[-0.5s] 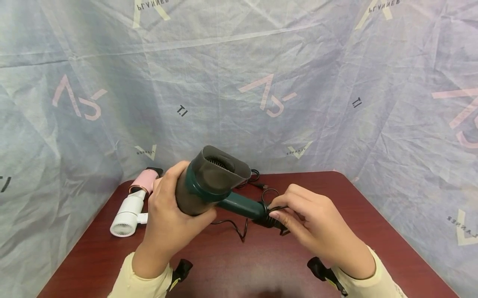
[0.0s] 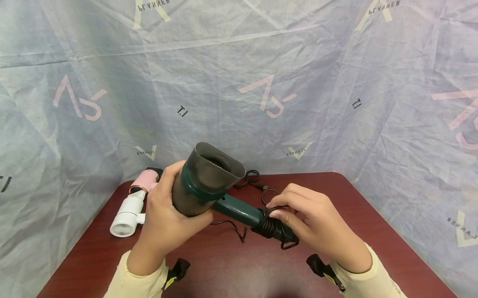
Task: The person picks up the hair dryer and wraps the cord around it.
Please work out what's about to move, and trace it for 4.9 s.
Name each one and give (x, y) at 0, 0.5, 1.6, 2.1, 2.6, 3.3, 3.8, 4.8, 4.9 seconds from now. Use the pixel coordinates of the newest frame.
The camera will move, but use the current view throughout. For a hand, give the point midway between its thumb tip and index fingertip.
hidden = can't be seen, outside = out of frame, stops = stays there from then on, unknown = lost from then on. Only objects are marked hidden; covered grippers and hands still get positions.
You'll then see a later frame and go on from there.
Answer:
dark green hair dryer: (208, 191) (202, 190) (201, 187) (202, 185) (201, 184) (202, 184) (211, 181) (253, 176) (265, 174)
left hand: (202, 188) (203, 190) (209, 187) (209, 183) (208, 182) (209, 182) (212, 180) (225, 202) (222, 206)
right hand: (270, 214) (268, 215) (257, 211) (258, 214) (251, 223) (242, 225) (253, 222) (277, 209) (284, 205)

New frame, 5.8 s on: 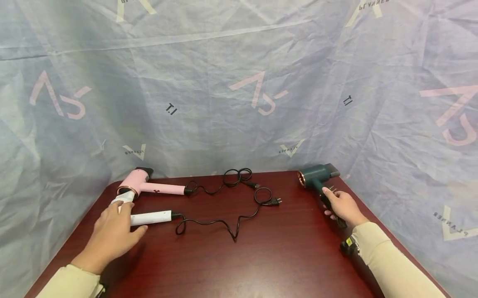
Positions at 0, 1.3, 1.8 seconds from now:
right hand: (326, 196) (323, 192) (305, 190)

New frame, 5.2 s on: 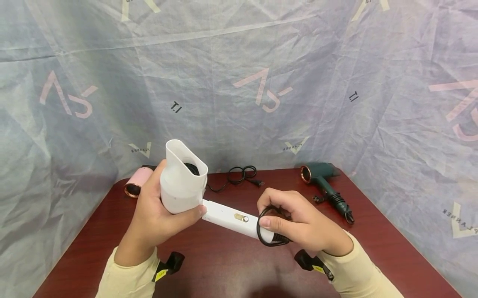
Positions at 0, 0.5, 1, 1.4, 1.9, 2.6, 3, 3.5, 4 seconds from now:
white hair dryer: (187, 194) (182, 195) (170, 185) (157, 175) (150, 172) (154, 175) (165, 177) (179, 181) (194, 198)
left hand: (197, 191) (193, 191) (182, 180) (165, 167) (160, 164) (157, 163) (166, 164) (180, 170) (191, 188)
right hand: (266, 222) (264, 214) (253, 210) (249, 218) (248, 225) (246, 224) (250, 216) (255, 209) (255, 206)

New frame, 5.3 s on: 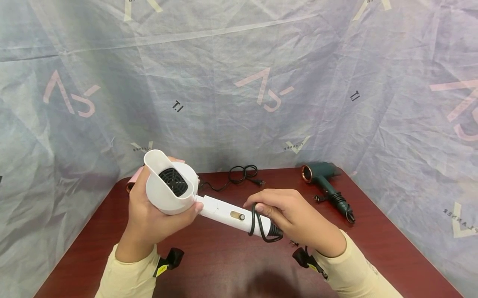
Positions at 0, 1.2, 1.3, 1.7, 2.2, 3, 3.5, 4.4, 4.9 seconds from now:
white hair dryer: (182, 196) (171, 179) (168, 176) (156, 173) (158, 173) (191, 181) (197, 189) (187, 201) (182, 198)
left hand: (190, 186) (178, 169) (175, 168) (166, 164) (163, 162) (194, 173) (200, 181) (196, 195) (192, 191)
right hand: (252, 209) (247, 216) (248, 219) (250, 233) (252, 234) (261, 215) (263, 212) (259, 217) (254, 217)

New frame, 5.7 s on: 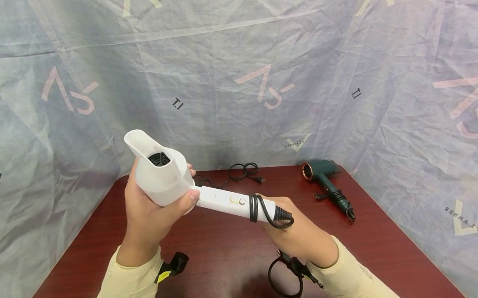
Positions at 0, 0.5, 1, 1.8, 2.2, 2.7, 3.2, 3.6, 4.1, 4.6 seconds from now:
white hair dryer: (172, 183) (170, 178) (148, 171) (159, 173) (188, 181) (205, 192) (206, 201) (198, 202) (198, 203) (199, 196)
left hand: (184, 177) (179, 169) (159, 157) (165, 162) (189, 169) (204, 183) (207, 190) stops
right hand: (253, 216) (243, 211) (242, 234) (250, 240) (256, 224) (263, 209) (266, 205) (271, 204) (280, 211) (291, 240)

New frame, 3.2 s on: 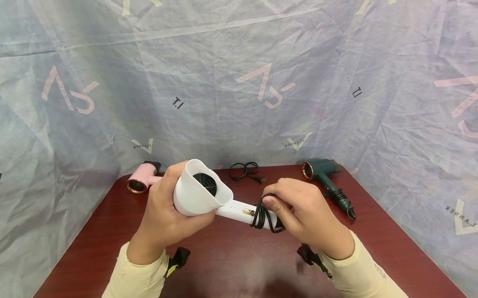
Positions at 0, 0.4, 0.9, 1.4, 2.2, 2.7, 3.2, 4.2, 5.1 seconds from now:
white hair dryer: (205, 199) (197, 199) (197, 201) (197, 194) (194, 204) (187, 199) (183, 190) (176, 181) (170, 176)
left hand: (206, 188) (201, 188) (202, 189) (203, 187) (202, 192) (195, 186) (189, 178) (183, 172) (174, 167)
right hand: (264, 203) (269, 202) (278, 209) (288, 237) (266, 207) (260, 203) (252, 211) (243, 216) (246, 223)

